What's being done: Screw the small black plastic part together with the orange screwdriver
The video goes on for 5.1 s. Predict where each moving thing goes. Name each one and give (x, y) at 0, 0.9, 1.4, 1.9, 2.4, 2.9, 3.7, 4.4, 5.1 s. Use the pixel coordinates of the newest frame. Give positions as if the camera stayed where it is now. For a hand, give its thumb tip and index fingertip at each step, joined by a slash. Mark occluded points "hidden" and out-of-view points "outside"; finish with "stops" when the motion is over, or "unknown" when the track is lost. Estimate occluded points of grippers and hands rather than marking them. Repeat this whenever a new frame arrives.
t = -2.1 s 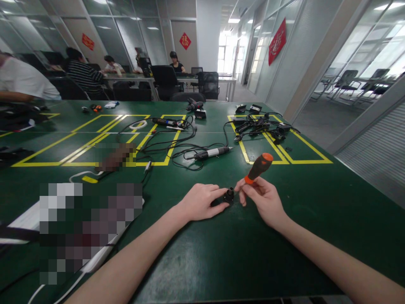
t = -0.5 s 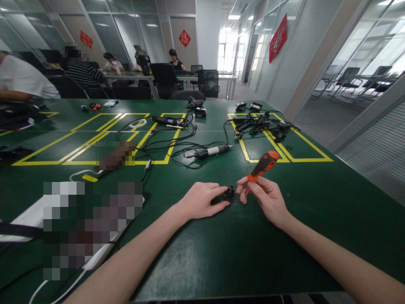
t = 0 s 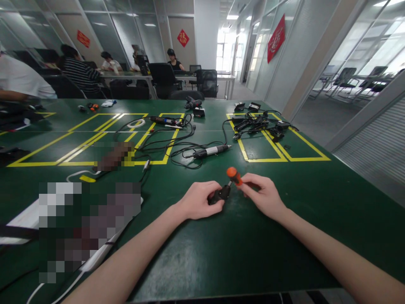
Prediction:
orange and black screwdriver: (237, 179) (223, 199) (225, 211) (232, 209) (239, 210) (257, 166) (236, 161) (226, 163) (228, 170)
small black plastic part: (220, 194) (221, 192) (221, 194) (220, 194) (220, 194) (214, 178) (219, 185) (217, 187) (219, 191)
left hand: (221, 202)/(218, 200) (221, 208)/(214, 205) (224, 205)/(212, 205) (218, 201)/(211, 203) (219, 205)/(211, 205) (217, 183)/(216, 184) (217, 189)/(221, 185) (216, 187)/(219, 189) (220, 183)/(219, 191)
right hand: (238, 185)/(237, 189) (229, 198)/(229, 199) (228, 204)/(230, 204) (230, 201)/(229, 204) (230, 202)/(231, 203) (240, 177)/(238, 182) (227, 174)/(224, 182) (224, 181)/(221, 179) (219, 186)/(224, 182)

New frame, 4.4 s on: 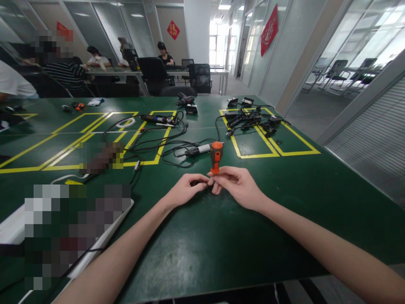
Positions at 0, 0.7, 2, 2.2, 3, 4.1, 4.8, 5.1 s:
orange and black screwdriver: (216, 161) (217, 168) (223, 164) (223, 161) (224, 165) (225, 162) (221, 166) (225, 166)

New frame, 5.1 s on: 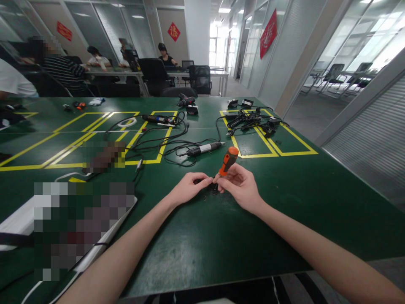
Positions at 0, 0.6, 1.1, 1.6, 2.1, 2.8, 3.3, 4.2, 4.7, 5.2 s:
left hand: (214, 179)/(212, 188) (209, 189)/(213, 187) (209, 193)/(213, 187) (215, 194)/(214, 187) stops

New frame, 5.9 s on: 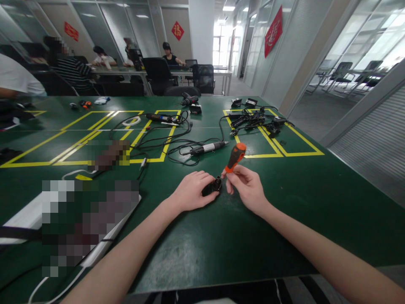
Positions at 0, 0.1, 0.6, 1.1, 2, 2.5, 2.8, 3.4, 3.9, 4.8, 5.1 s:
left hand: (217, 193)/(212, 190) (217, 194)/(213, 190) (217, 193)/(215, 189) (217, 194)/(214, 189) (206, 186)/(214, 187) (208, 191)/(216, 188) (210, 196)/(216, 189) (216, 194)/(218, 187) stops

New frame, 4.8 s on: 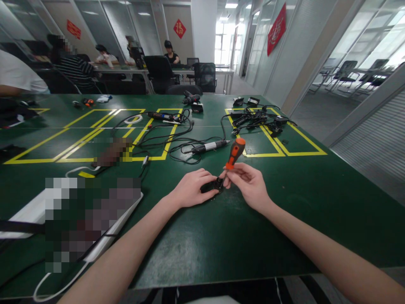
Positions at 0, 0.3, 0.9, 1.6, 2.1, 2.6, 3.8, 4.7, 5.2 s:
orange and black screwdriver: (234, 156) (234, 162) (235, 156) (238, 161) (241, 164) (236, 166) (235, 156) (234, 160) (235, 165)
right hand: (227, 174)/(225, 170) (224, 177)/(225, 176) (227, 173)/(225, 171) (225, 177)/(227, 176) (223, 179)/(228, 178) (222, 182)/(225, 178) (226, 175)/(223, 172) (223, 178)/(222, 177) (222, 181)/(223, 180)

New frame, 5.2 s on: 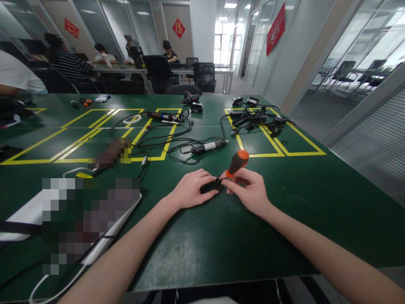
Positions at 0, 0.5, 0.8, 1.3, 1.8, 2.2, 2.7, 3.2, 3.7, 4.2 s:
orange and black screwdriver: (235, 165) (239, 162) (234, 162) (234, 161) (232, 159) (234, 158) (236, 155) (236, 159) (232, 161) (239, 162)
right hand: (221, 182)/(223, 181) (223, 180)/(224, 178) (222, 179)/(224, 176) (222, 180)/(225, 174) (224, 177)/(223, 174) (224, 176)/(224, 174) (227, 174)/(223, 171) (226, 176)/(224, 174) (223, 178)/(224, 175) (224, 176)/(226, 178)

